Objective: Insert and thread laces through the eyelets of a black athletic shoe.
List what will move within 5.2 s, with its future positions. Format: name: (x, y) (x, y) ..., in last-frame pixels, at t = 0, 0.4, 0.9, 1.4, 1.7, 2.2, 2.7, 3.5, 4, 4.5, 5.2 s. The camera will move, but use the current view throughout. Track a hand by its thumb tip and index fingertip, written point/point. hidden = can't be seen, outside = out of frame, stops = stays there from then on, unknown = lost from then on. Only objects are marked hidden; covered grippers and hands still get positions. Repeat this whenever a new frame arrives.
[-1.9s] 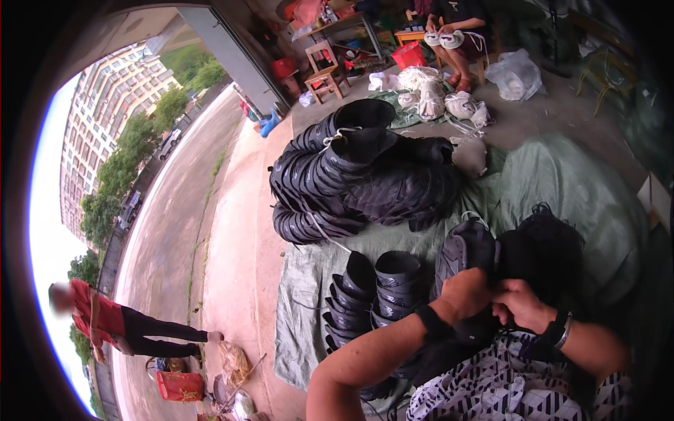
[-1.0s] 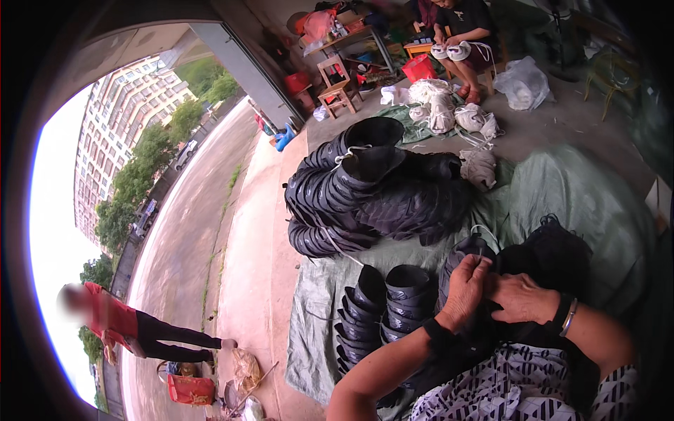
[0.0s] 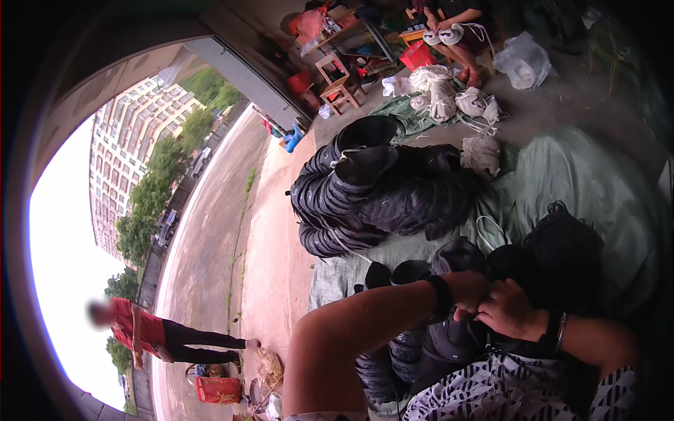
black athletic shoe: (457, 316) (454, 320) (454, 318) (460, 306) (466, 296) (465, 294) (463, 296) (461, 287) (462, 288) (461, 278) (462, 276)
black shoelace: hidden hidden hidden hidden (467, 264) (527, 286) (489, 303) (459, 301) (459, 304) hidden hidden
left hand: (472, 308)/(467, 311) (467, 310)/(462, 313) (464, 308)/(463, 308) (466, 274)/(465, 268) (465, 261)/(462, 265) (437, 307)/(441, 299) (448, 318)/(443, 325) (454, 308)/(447, 309) (454, 311)/(451, 317) (457, 311)/(453, 290) (463, 313)/(464, 297)
right hand: (480, 320)/(484, 311) (484, 328)/(485, 316) (484, 326)/(486, 315) (490, 328)/(491, 319) (473, 281)/(472, 260) (628, 183)/(621, 188) (507, 340)/(510, 339) (471, 296)/(461, 301) (467, 295)/(463, 304) (460, 308)/(465, 315) (470, 308)/(473, 305)

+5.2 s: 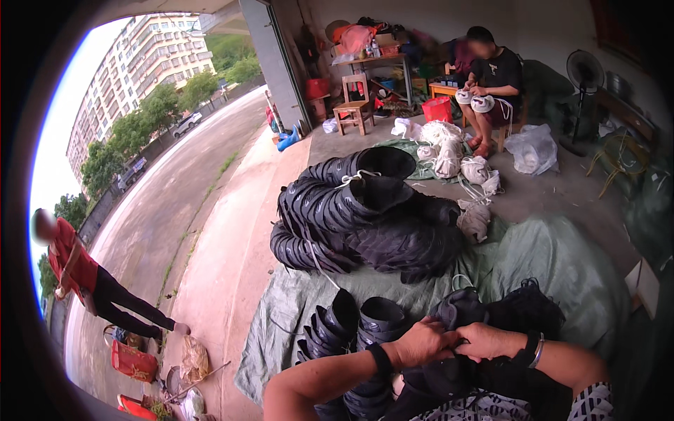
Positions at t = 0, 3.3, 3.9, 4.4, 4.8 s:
black athletic shoe: (455, 321) (459, 341) (445, 341) (441, 335) (437, 338)
black shoelace: hidden (485, 331) (467, 340) (475, 336) (478, 328)
left hand: (449, 355)/(452, 341) (440, 338)/(439, 329) (437, 361)/(433, 354) (456, 361)/(459, 344) (445, 391)/(453, 378)
right hand: (456, 352)/(456, 350) (503, 333)/(497, 345) (475, 355)/(481, 350) (480, 357)/(484, 351) (503, 281)/(506, 306)

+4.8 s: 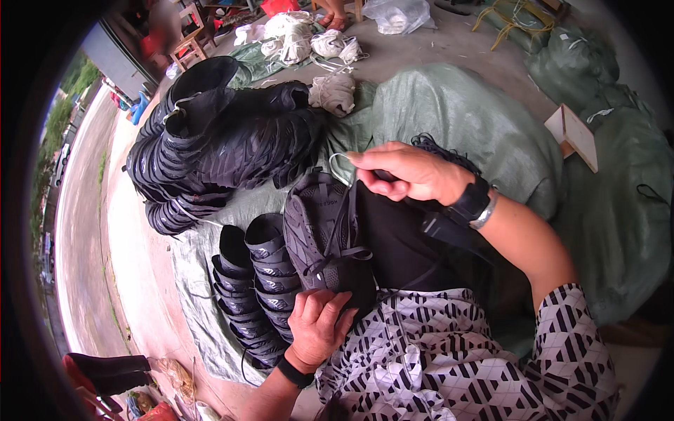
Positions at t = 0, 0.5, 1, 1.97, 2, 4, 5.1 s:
black shoelace: (341, 226) (322, 190) (365, 219) (324, 271) (320, 275) (341, 233) (339, 202)
left hand: (350, 310)/(347, 294) (350, 301)/(352, 289) (342, 245)/(336, 227) (128, 336)/(138, 337) (129, 340)/(140, 340) (317, 248)/(326, 228) (327, 199)/(333, 201)
right hand: (352, 153)/(372, 183) (294, 75)/(322, 99) (417, 177)/(431, 159) (537, 184)/(533, 183) (515, 177)/(511, 174) (369, 243)/(365, 242) (346, 201)/(342, 207)

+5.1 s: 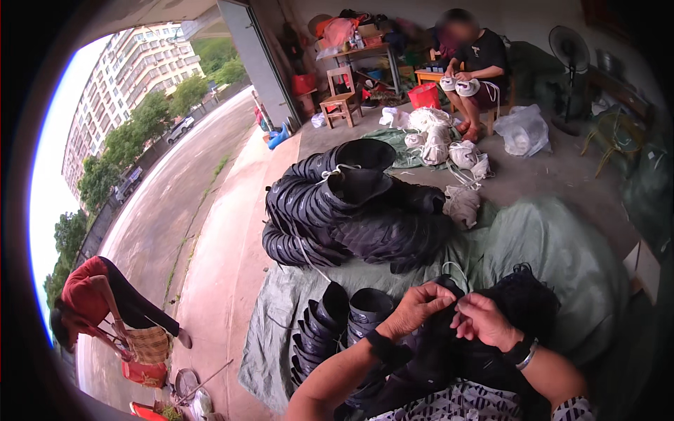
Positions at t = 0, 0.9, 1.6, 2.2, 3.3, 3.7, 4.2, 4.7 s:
black shoelace: (456, 303) (437, 329) (465, 321) (452, 329) (430, 331) (430, 329) (425, 330) (430, 335)
left hand: (449, 299)/(451, 301) (243, 266)/(254, 273) (436, 364)/(437, 349) (424, 331)/(414, 333) (392, 308)/(390, 313) (358, 285)/(358, 287) (282, 265)/(282, 272) (312, 308)/(319, 317)
right hand: (461, 304)/(455, 308) (642, 247)/(638, 251) (471, 318)/(469, 328) (509, 305)/(508, 305) (456, 340)/(460, 332) (471, 324)/(468, 323) (479, 306)/(472, 309) (498, 313)/(494, 328)

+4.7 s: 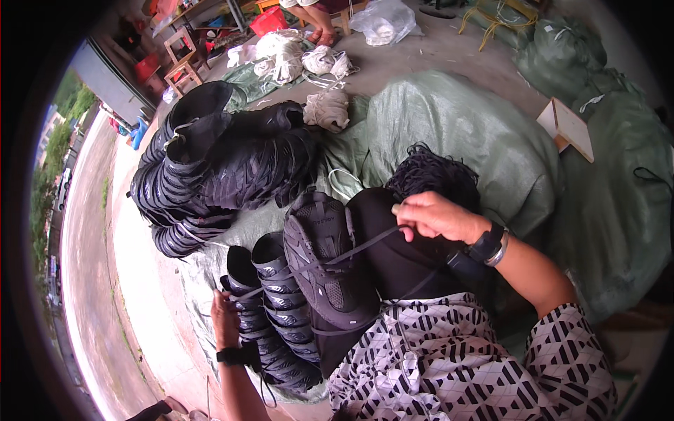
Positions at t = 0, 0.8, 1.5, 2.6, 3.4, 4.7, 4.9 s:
black shoelace: (335, 261) (339, 264) (335, 265) hidden (326, 221) (346, 252) (347, 238)
left hand: (215, 290)/(228, 294) (306, 279)/(310, 291) (306, 266)/(312, 279) (323, 268)/(315, 257) (323, 212)/(334, 201) (322, 268)/(316, 260) (312, 272)/(315, 264)
right hand: (398, 208)/(402, 227) (371, 256)/(379, 247) (362, 254)/(367, 251) (346, 253)/(349, 254) (324, 195)/(329, 226) (358, 223)/(367, 227) (386, 181)/(386, 186)

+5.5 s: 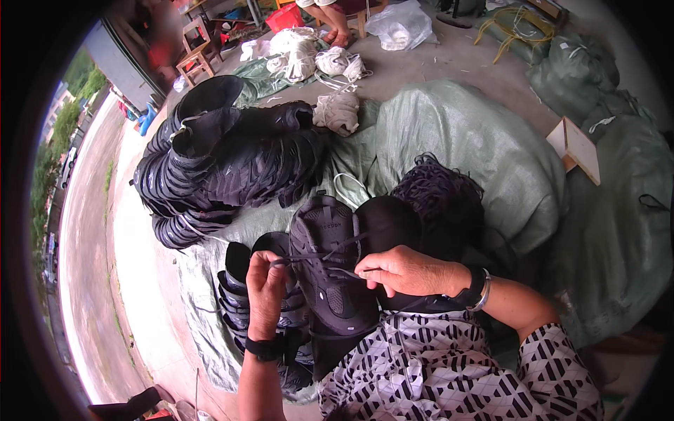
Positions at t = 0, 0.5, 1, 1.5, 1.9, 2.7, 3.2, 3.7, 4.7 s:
black shoelace: (326, 259) (327, 263) (328, 265) (331, 266) (330, 265) (316, 270) (326, 270) (328, 267) (336, 256)
left hand: (282, 261)/(279, 261) (195, 255)/(195, 249) (248, 279)/(260, 282) (289, 272)/(300, 285) (284, 269)/(293, 267) (303, 261)/(301, 254) (315, 271)/(307, 265) (315, 257)/(313, 257) (304, 244)/(302, 246)
right hand: (366, 273)/(360, 273) (377, 256)/(383, 255) (410, 213)/(402, 203) (366, 255)/(370, 253) (362, 251)/(371, 249) (360, 241)/(360, 237) (356, 251)/(351, 247) (354, 252)/(356, 249) (356, 221)/(349, 221)

